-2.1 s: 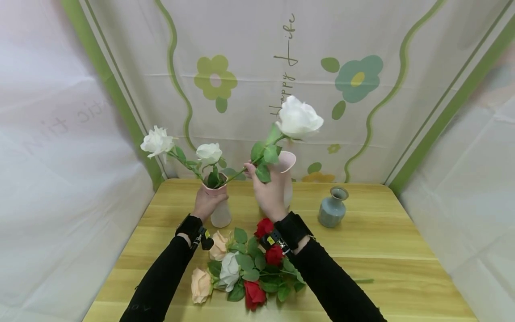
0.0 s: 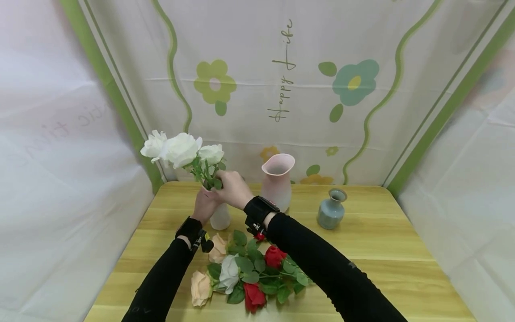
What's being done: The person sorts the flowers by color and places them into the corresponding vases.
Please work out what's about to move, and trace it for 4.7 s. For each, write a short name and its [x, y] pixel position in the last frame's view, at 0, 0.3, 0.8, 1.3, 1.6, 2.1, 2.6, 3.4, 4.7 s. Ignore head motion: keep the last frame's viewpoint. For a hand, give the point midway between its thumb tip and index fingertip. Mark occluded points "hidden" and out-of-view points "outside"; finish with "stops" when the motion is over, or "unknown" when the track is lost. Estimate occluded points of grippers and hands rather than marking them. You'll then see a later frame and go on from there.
white rose: [182, 151] [193, 159] stops
right hand: [211, 186] [223, 188] [245, 201] [285, 234] [299, 261] [312, 274] [309, 275] [304, 271] [295, 272]

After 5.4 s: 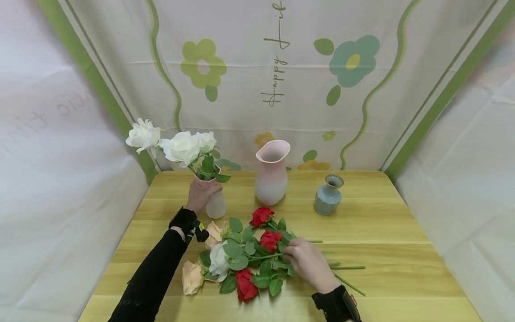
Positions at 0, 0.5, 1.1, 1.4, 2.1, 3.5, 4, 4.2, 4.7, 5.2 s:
white rose: [220, 261] [229, 230] [283, 160] [331, 144] [346, 131] [342, 90] [312, 78] [304, 72] [267, 58] [221, 84]
right hand: [284, 259] [296, 242] [316, 225] [323, 217] [318, 210] [280, 158] [259, 147] [253, 141] [232, 134] [216, 148]

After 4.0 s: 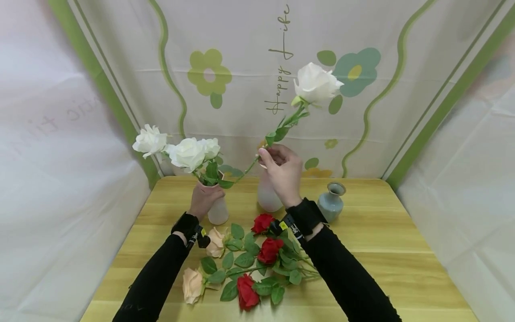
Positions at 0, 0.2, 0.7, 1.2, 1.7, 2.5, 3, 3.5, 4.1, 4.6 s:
white rose: [315, 87] [308, 81] [272, 68] [227, 92] [208, 120] [223, 140] [222, 149] stops
right hand: [263, 153] [256, 147] [237, 140] [221, 153] [215, 170] [219, 176] [236, 180] [263, 185] [303, 224] [317, 253]

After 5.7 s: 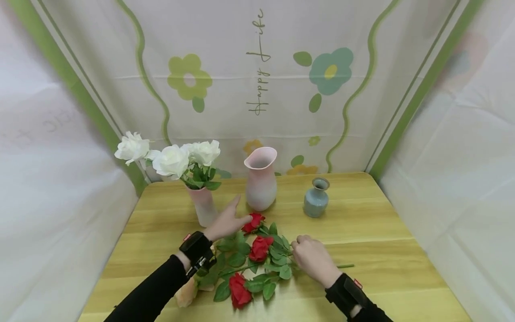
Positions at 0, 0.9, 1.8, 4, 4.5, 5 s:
red rose: [254, 223] [252, 222] [255, 220] [361, 126] [409, 123] [423, 129]
left hand: [246, 205] [261, 171] stops
right hand: [295, 255] [293, 255] [300, 253] [329, 195] [333, 176] [340, 165]

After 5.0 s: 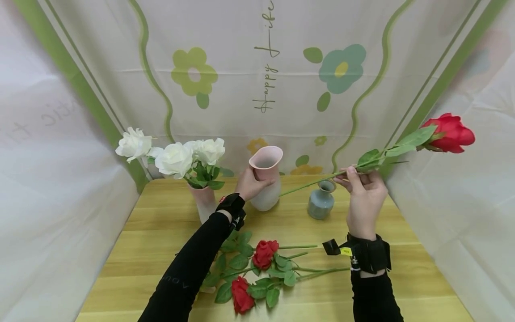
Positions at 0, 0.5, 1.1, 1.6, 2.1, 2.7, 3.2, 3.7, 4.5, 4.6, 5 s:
red rose: [448, 134] [464, 154] [424, 140] [404, 145] [385, 131] [291, 112] [257, 104] [240, 124] stops
right hand: [351, 168] [355, 161] [328, 155] [311, 153] [300, 151] [270, 156] [265, 156] [276, 152] [296, 185] [301, 192] [316, 218]

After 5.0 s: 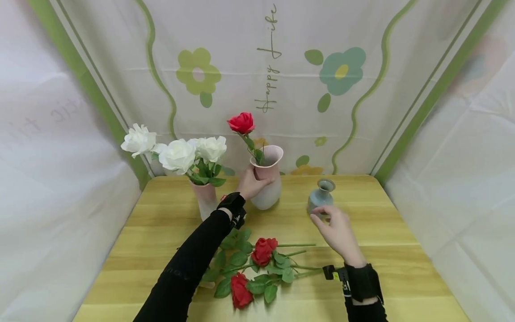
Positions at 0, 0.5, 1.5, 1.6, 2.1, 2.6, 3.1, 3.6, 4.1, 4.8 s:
red rose: [241, 291] [241, 291] [241, 290] [241, 291] [241, 301] [240, 300] [244, 293] [251, 271] [254, 263] [260, 257]
right hand: [315, 217] [311, 255] [307, 280] [307, 280] [306, 279] [305, 273] [313, 275] [322, 272] [326, 267] [330, 258]

